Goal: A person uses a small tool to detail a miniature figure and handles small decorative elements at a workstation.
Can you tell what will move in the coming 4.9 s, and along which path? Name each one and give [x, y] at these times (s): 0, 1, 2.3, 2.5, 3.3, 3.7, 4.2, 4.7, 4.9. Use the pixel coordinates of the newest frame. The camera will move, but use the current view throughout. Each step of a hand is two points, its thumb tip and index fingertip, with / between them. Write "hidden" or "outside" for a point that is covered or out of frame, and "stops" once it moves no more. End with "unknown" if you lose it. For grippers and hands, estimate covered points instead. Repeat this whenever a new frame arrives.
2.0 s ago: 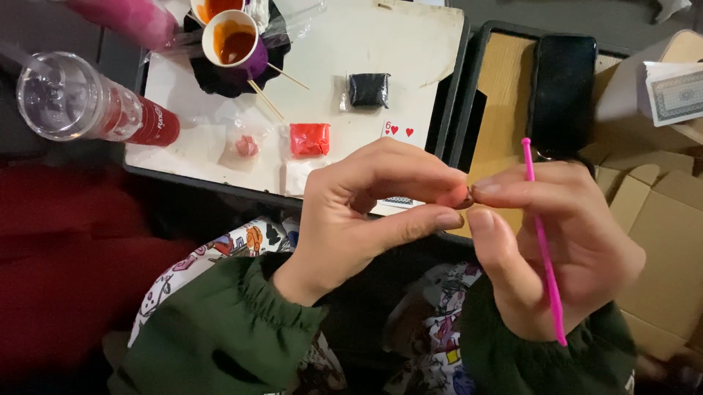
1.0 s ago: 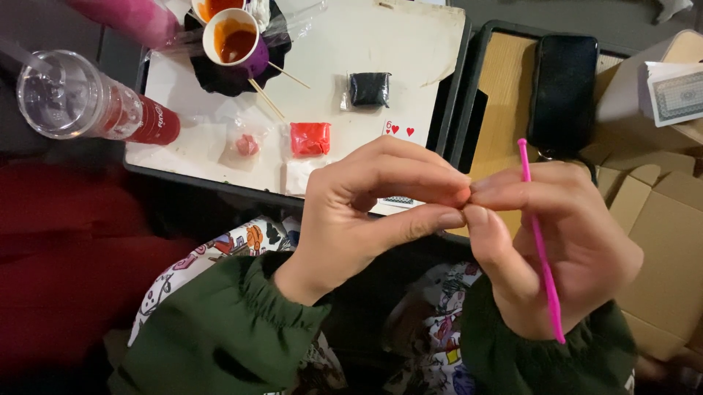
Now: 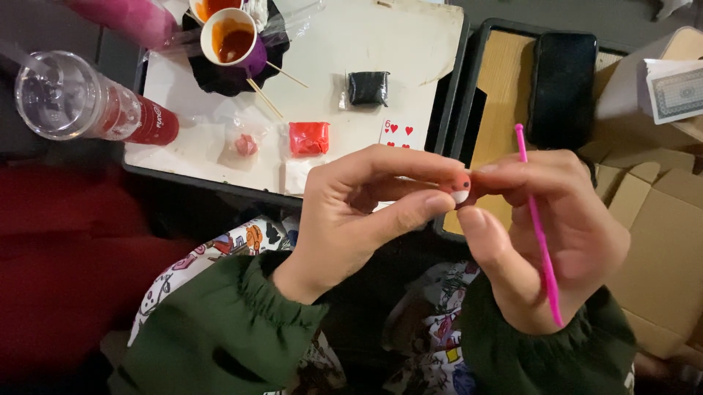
small pink and white clay figure: [459, 188] [450, 194] [461, 190] [460, 189] [454, 186] [457, 193] [469, 203] stops
pink plastic sculpting tool: [538, 227] [521, 229] [543, 233] [536, 237] [539, 223] [529, 225] [545, 227] stops
left hand: [446, 206]/[452, 172] [439, 196]/[443, 185] [451, 207]/[452, 177] [449, 210]/[453, 171] [433, 190]/[447, 167] [444, 203]/[452, 177] [458, 220]/[472, 187] [458, 222]/[471, 189] [456, 221]/[468, 183]
right hand: [471, 205]/[486, 176] [451, 204]/[467, 181] [469, 202]/[496, 186] [467, 195]/[489, 188] [468, 199]/[494, 171] [462, 205]/[476, 176] [492, 202]/[483, 192] [496, 200]/[485, 193] [505, 204]/[485, 189]

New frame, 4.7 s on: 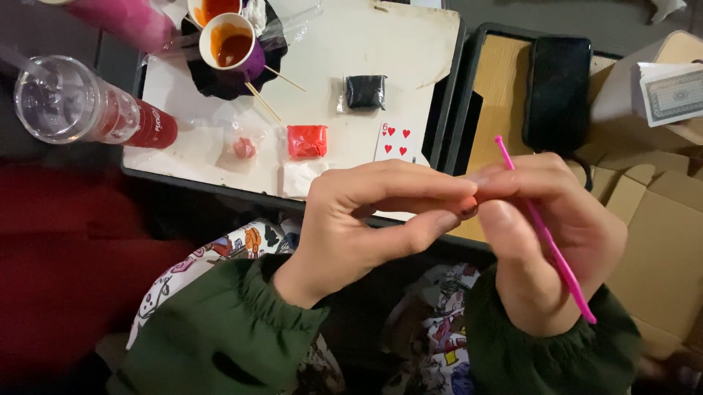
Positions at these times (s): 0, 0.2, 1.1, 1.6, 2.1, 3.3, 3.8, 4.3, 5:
small pink and white clay figure: [467, 205] [463, 203] [465, 203] [458, 195] [467, 201] [460, 193] [450, 179] [460, 188] [460, 189]
pink plastic sculpting tool: [543, 229] [543, 228] [540, 222] [549, 220] [543, 220] [573, 216] [602, 226] [586, 218] [577, 218]
left hand: [455, 221]/[467, 188] [454, 220]/[464, 183] [457, 223]/[469, 184] [452, 215]/[453, 180] [464, 225]/[468, 186] [456, 213]/[456, 180] [449, 198]/[452, 153] [458, 213]/[463, 167] [457, 215]/[461, 169]
right hand: [493, 199]/[482, 193] [502, 203]/[482, 188] [484, 202]/[480, 195] [519, 200]/[481, 179] [505, 208]/[481, 189] [558, 187]/[540, 135] [549, 197]/[559, 196] [516, 192]/[517, 188] [507, 192]/[509, 188]

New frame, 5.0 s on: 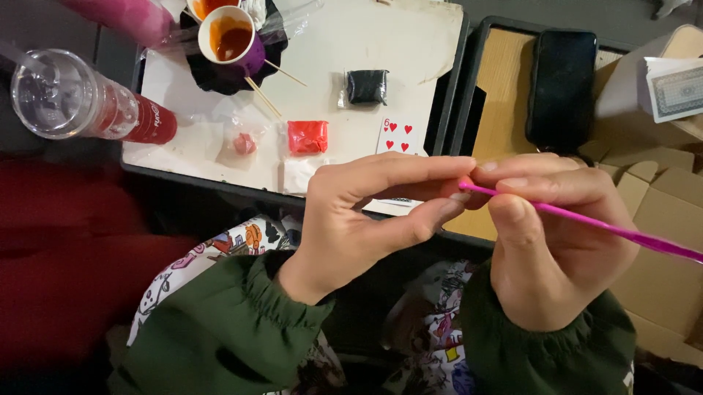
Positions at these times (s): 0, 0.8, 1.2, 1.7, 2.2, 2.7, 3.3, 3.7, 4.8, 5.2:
small pink and white clay figure: [462, 188] [462, 188] [461, 187] [456, 184] [456, 185] [458, 186] [461, 187] [463, 189] [462, 188] [452, 174]
pink plastic sculpting tool: [582, 218] [589, 211] [586, 212] [586, 211] [591, 208] [590, 202] [592, 204] [592, 210] [582, 209] [589, 196]
left hand: [459, 215]/[464, 167] [460, 211]/[466, 167] [460, 211]/[463, 164] [457, 210]/[459, 159] [457, 208]/[463, 160] [459, 210]/[461, 166] [457, 212]/[465, 167] [460, 214]/[466, 169] [459, 213]/[465, 165] [452, 195]/[458, 149]
right hand: [510, 192]/[512, 187] [516, 191]/[517, 187] [512, 191]/[510, 187] [514, 188]/[514, 187] [520, 190]/[518, 188] [515, 184]/[517, 183] [523, 185]/[523, 188] [527, 189]/[524, 188] [512, 186]/[512, 189] [516, 181]/[511, 184]

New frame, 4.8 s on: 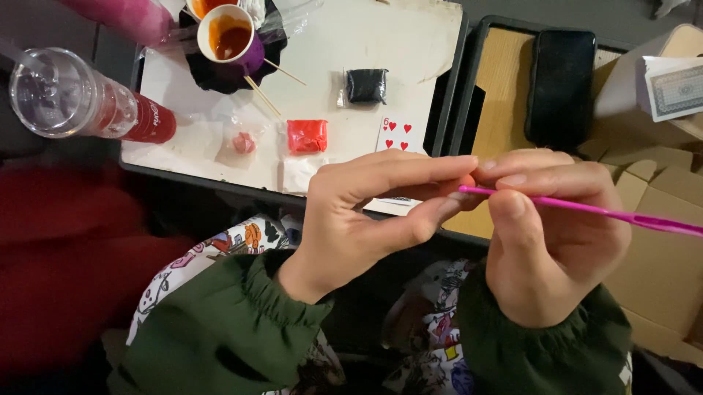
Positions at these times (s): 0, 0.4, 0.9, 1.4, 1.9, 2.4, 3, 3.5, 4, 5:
small pink and white clay figure: [462, 187] [452, 172] [426, 138] [429, 147] [430, 149] [433, 156] [429, 155] [366, 134] [357, 148] [397, 165]
pink plastic sculpting tool: [582, 207] [591, 195] [560, 150] [531, 149] [529, 142] [529, 145] [558, 136] [426, 168] [380, 183] [356, 179]
left hand: [459, 211]/[466, 164] [453, 193]/[458, 148] [432, 161]/[430, 121] [436, 166]/[435, 132] [433, 168]/[435, 134] [433, 174]/[440, 137] [432, 172]/[434, 139] [376, 146]/[363, 119] [361, 152]/[351, 151] [398, 165]/[391, 157]
right hand: [512, 185]/[512, 187] [516, 179]/[511, 182] [504, 137]/[498, 139] [474, 148]/[468, 146] [476, 148]/[471, 146] [477, 152]/[472, 151] [492, 140]/[488, 138] [396, 158]/[390, 147] [384, 159]/[366, 136] [390, 170]/[376, 181]

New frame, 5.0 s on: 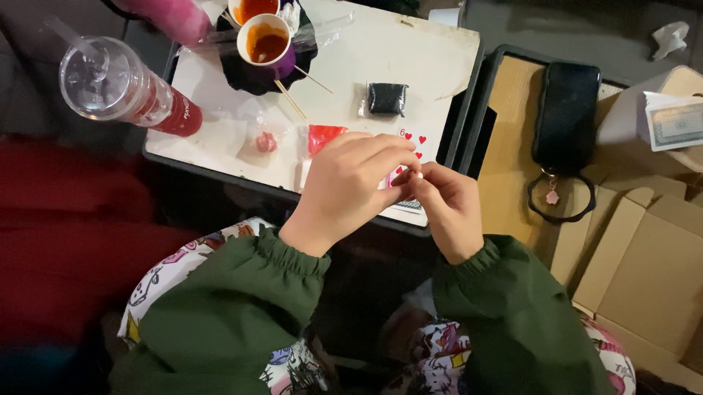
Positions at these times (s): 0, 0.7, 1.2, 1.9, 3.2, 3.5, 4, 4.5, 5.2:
small pink and white clay figure: [416, 176] [418, 176] [422, 176] hidden [385, 144] [383, 145] hidden hidden hidden
red clay packet: [324, 138] [324, 138] [324, 138] [324, 138] [324, 138] [324, 138] [324, 138] [340, 150] [374, 174]
white clay packet: [305, 172] [305, 172] [305, 172] [305, 172] [305, 172] [305, 172] [305, 172] [313, 191] [309, 186]
left hand: [417, 175]/[413, 167] [416, 178]/[419, 168] [421, 177]/[418, 167] [424, 183]/[427, 164] [389, 150]/[383, 144] [388, 157]/[385, 144] [323, 173]/[330, 157] [328, 200]/[293, 190] [387, 192]/[400, 134]
right hand: [409, 179]/[394, 189] [420, 175]/[404, 193] [411, 179]/[401, 193] [430, 170]/[410, 181] [453, 144]/[435, 144] [446, 149]/[428, 150] [336, 151]/[359, 129] [343, 169]/[365, 141] [416, 195]/[411, 169]

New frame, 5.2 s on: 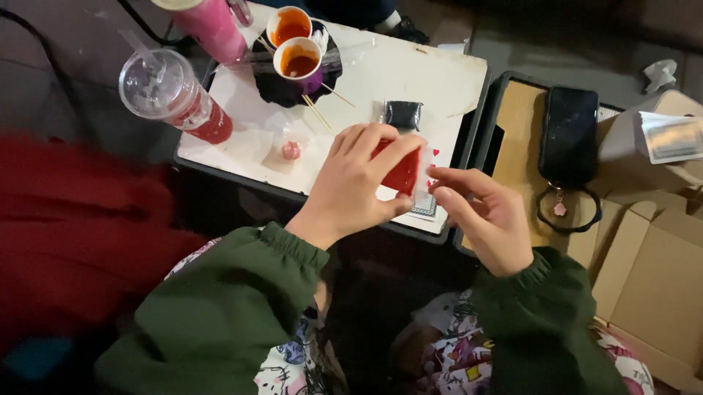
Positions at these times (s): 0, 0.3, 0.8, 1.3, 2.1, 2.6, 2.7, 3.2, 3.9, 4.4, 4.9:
red clay packet: [402, 170] [428, 173] [447, 178] [433, 207] [435, 187] [430, 187] [429, 187] [430, 189] [430, 196] [429, 183] [432, 180]
left hand: [408, 194]/[423, 140] [427, 199]/[444, 137] [440, 187]/[416, 209] [441, 189]/[429, 210] [445, 214]/[452, 156] [434, 191]/[444, 160] [435, 186]/[442, 160] [429, 185]/[441, 163] [427, 191]/[443, 166] [443, 206]/[444, 155] [450, 211]/[445, 150]
right hand: [437, 195]/[431, 173] [449, 186]/[445, 185] [418, 205]/[433, 209] [437, 195]/[433, 214] [451, 189]/[454, 187] [439, 185]/[445, 175] [438, 184]/[442, 178] [438, 185]/[444, 180] [436, 185]/[436, 189] [454, 175]/[443, 176] [464, 170]/[448, 173]

